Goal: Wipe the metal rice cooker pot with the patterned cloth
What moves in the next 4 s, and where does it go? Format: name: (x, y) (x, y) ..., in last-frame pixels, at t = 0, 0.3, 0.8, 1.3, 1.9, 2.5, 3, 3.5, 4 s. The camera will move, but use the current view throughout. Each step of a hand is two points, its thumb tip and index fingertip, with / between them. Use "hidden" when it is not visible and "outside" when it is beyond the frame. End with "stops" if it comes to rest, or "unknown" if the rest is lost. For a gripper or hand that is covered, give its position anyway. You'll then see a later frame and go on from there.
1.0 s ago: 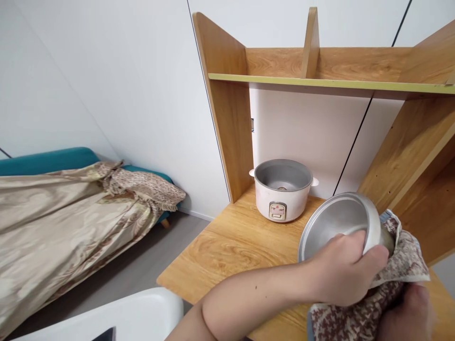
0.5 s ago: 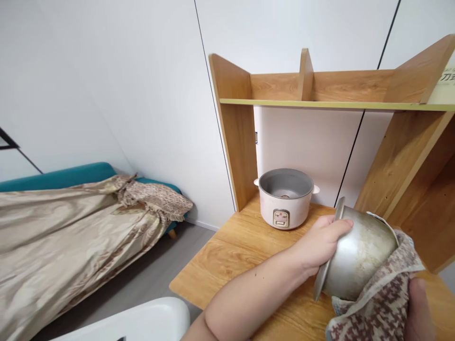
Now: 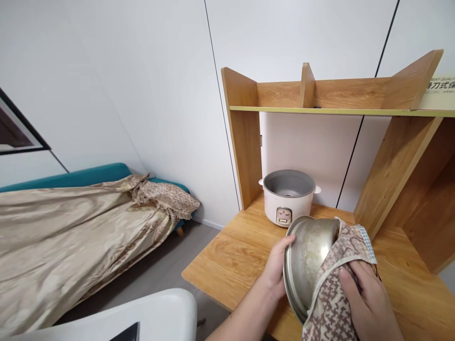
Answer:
metal rice cooker pot: (316, 263) (302, 263) (304, 266) (305, 269) (305, 267) (302, 264) (298, 259) stops
brown patterned cloth: (338, 284) (325, 274) (320, 271) (318, 272) (318, 269) (312, 269) (316, 268) (320, 268) (313, 266)
right hand: (338, 268)/(333, 260) (322, 265)/(324, 250) (308, 270)/(307, 253) (305, 271)/(306, 256) (305, 275)/(305, 259) (293, 253)/(299, 241) unknown

